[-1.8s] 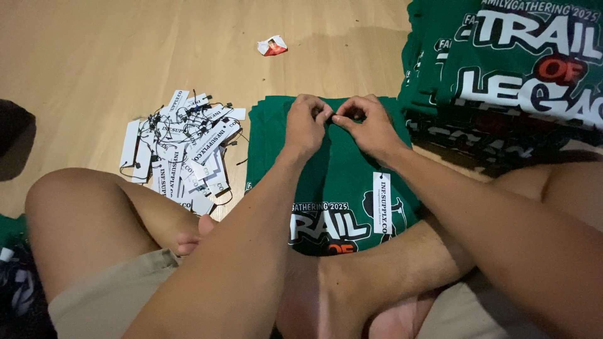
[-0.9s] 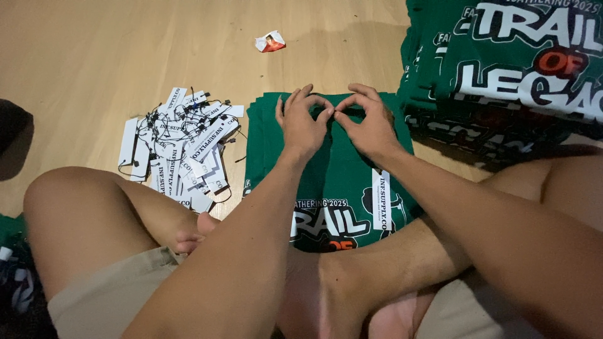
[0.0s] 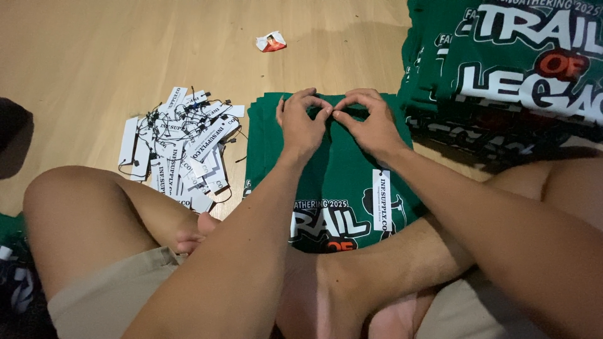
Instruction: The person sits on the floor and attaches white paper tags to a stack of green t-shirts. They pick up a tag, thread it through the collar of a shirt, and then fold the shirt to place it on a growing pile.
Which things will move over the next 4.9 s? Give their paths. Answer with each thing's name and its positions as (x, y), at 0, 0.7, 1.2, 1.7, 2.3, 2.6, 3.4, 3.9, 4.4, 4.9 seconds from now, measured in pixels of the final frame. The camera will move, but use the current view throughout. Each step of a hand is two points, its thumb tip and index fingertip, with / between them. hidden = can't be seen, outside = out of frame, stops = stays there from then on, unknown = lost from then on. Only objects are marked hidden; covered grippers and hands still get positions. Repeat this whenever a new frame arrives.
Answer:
white paper tag with black string: (382, 200) (382, 200) (381, 200) (381, 200) (382, 198) (382, 199) (358, 144) (351, 131) (347, 138) (337, 122)
left hand: (329, 107)/(330, 107) (330, 110)/(331, 108) (330, 108)/(330, 109) (327, 105)/(329, 103) (326, 106)/(328, 103) (321, 103)/(325, 102) (290, 91)/(294, 90) (318, 122)/(314, 129) stops
right hand: (336, 114)/(338, 107) (337, 111)/(337, 109) (337, 116)/(339, 112) (332, 107)/(336, 105) (331, 104)/(339, 107) (334, 112)/(337, 109) (342, 127)/(342, 106) (342, 134)/(349, 111) (341, 104)/(340, 107) (338, 119)/(333, 107)

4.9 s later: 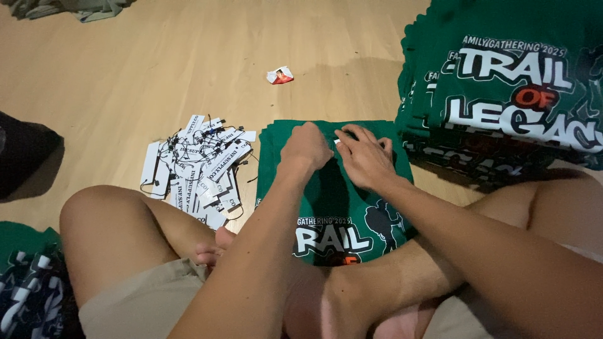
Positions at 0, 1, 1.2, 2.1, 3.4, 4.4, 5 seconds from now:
left hand: (320, 148)/(323, 154) (326, 150)/(330, 125) (324, 153)/(331, 117) (315, 155)/(324, 124) (310, 152)/(329, 116) (320, 156)/(333, 124) (318, 159)/(328, 129)
right hand: (340, 143)/(336, 133) (343, 161)/(343, 153) (342, 160)/(342, 155) (338, 156)/(336, 154) (327, 157)/(332, 158) (327, 171)/(325, 149) (333, 172)/(332, 160)

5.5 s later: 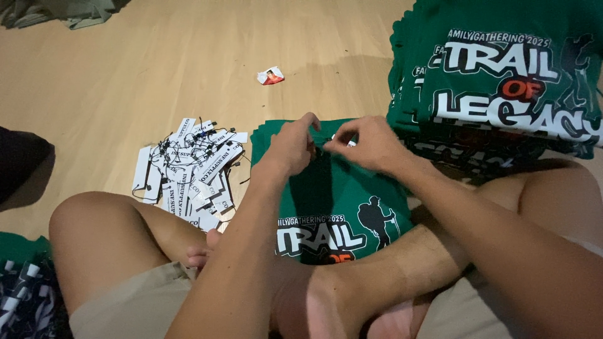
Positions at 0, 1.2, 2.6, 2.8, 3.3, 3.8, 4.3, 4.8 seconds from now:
white paper tag with black string: (347, 141) (299, 131) stops
folded green printed t-shirt: (329, 192) (329, 192) (330, 193) (330, 193) (329, 194) (324, 185) (315, 178) (306, 166)
left hand: (309, 155)/(318, 133) (310, 155)/(316, 137) (265, 138)/(262, 127) (270, 142)/(271, 126) (281, 150)/(279, 125) (263, 127)/(262, 121) (258, 124)/(254, 120) (243, 113)/(243, 105)
right hand: (329, 146)/(334, 144) (347, 145)/(347, 132) (365, 132)/(364, 117) (368, 139)/(365, 118) (366, 139)/(365, 122) (358, 131)/(358, 114) (340, 118)/(362, 117) (350, 116)/(351, 113)

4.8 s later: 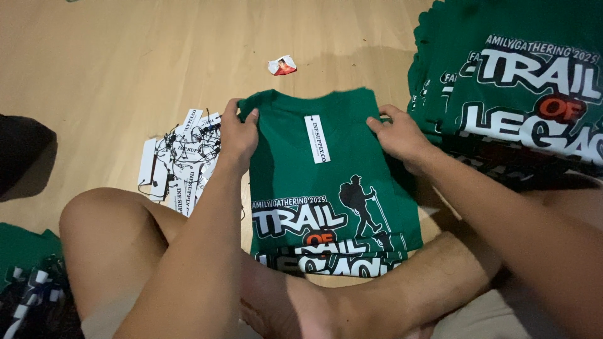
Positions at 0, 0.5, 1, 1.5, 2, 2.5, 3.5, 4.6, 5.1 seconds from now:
folded green printed t-shirt: (318, 169) (318, 172) (323, 178) (323, 180) (321, 179) (321, 181) (323, 178) (167, 164) outside
left hand: (254, 109)/(254, 101) (266, 120)/(257, 116) (269, 129)/(263, 116) (261, 128)/(261, 121) (258, 126)/(260, 124) (253, 129)/(251, 128) (264, 114)/(265, 109) outside outside
right hand: (368, 119)/(368, 114) (362, 150)/(381, 147) (377, 157)/(392, 143) (376, 156)/(386, 145) (372, 141)/(384, 136) (340, 139)/(353, 118) (365, 139)/(379, 136) (190, 72)/(193, 73) outside

